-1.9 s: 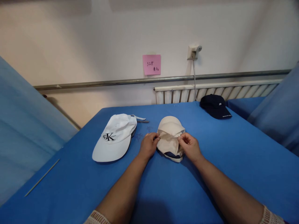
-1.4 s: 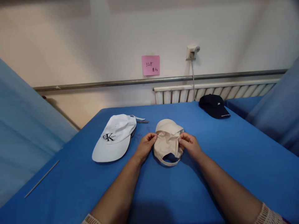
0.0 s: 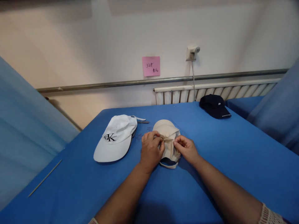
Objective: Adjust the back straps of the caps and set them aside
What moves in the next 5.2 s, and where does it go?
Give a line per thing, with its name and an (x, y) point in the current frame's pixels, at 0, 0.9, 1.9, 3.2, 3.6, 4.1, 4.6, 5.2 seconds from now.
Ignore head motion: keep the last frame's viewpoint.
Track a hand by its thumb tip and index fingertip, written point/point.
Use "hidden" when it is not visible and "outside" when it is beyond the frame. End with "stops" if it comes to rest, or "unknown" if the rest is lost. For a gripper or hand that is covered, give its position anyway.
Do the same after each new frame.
left hand: (162, 142)/(163, 142) (161, 142)/(161, 144) (157, 140)/(157, 142) (160, 143)/(160, 145) (161, 143)/(161, 145) (160, 141)/(160, 143) (163, 145)/(163, 144) (160, 143)/(161, 141)
right hand: (174, 143)/(175, 146) (176, 139)/(174, 139) (182, 146)/(182, 146) (174, 144)/(178, 143) (173, 144)/(181, 145) (175, 140)/(176, 147) (178, 139)/(178, 145) (180, 137)/(180, 138)

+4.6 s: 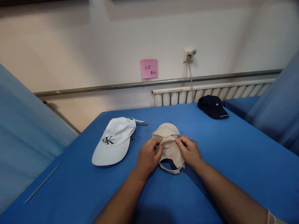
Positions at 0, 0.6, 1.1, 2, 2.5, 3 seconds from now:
beige baseball cap: (168, 146) (167, 144) (157, 142) (169, 149) (169, 148) (166, 146)
left hand: (162, 147)/(162, 146) (158, 145)/(160, 143) (138, 136)/(141, 134) (152, 140)/(152, 134) (158, 144)/(157, 147) (148, 137)/(148, 140)
right hand: (176, 141)/(177, 147) (179, 139)/(179, 139) (179, 138)/(179, 135) (176, 153)/(179, 156) (173, 152)/(176, 156) (188, 136)/(190, 136)

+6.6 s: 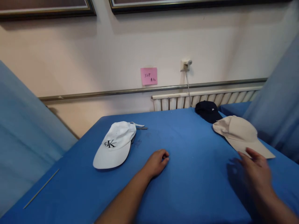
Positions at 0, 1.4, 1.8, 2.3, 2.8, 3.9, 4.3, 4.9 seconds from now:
white cap with CK logo: (116, 144) (171, 161) (171, 162) (168, 164) (174, 153) (165, 137) stops
left hand: (167, 158)/(169, 157) (155, 143)/(158, 139) (157, 144)/(158, 138) (159, 160)/(156, 153) (167, 168)/(170, 148) (149, 139)/(150, 133) (169, 163)/(172, 159) (166, 158)/(166, 159)

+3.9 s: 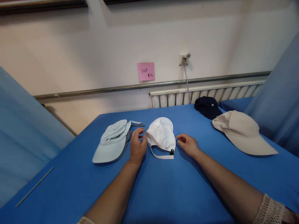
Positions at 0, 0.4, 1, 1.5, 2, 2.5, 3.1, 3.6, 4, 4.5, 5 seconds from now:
left hand: (145, 136)/(145, 130) (165, 161)/(168, 157) (162, 156)/(162, 156) (162, 152)/(162, 153) (162, 151)/(162, 152) (161, 149)/(161, 151) (162, 149)/(162, 151) (149, 137)/(149, 139) (146, 135)/(145, 136) (160, 143)/(159, 145) (162, 148)/(162, 149)
right hand: (178, 142)/(176, 140) (176, 155)/(169, 153) (171, 153)/(172, 152) (175, 156)/(168, 153) (175, 156)/(171, 153) (174, 156)/(170, 153) (175, 156)/(171, 154) (178, 155)/(173, 153) (172, 148)/(173, 145) (170, 146)/(171, 144) (170, 149)/(170, 149)

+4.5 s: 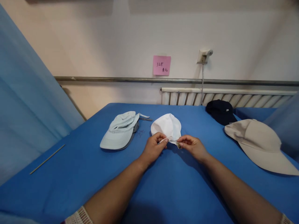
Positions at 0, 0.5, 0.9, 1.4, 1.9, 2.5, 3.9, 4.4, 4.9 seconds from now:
left hand: (168, 139)/(166, 141) (169, 144)/(169, 146) (169, 144)/(169, 147) (170, 145)/(170, 148) (170, 143)/(170, 146) (169, 143)/(170, 144) (170, 145)/(173, 145) stops
right hand: (179, 144)/(179, 142) (177, 147)/(176, 147) (179, 154)/(173, 151) (183, 155)/(175, 153) (180, 154)/(176, 152) (179, 150)/(176, 149) (177, 148)/(174, 144) stops

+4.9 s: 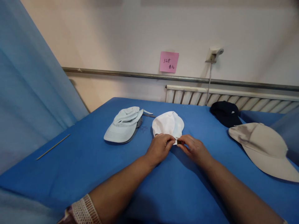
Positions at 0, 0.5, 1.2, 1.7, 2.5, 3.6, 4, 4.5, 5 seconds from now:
right hand: (180, 145)/(176, 142) (179, 146)/(174, 142) (179, 147)/(177, 144) (179, 146)/(177, 143) (178, 147)/(176, 145) (185, 137)/(183, 135) (177, 141)/(177, 144) (178, 139)/(178, 143) (178, 138)/(181, 143)

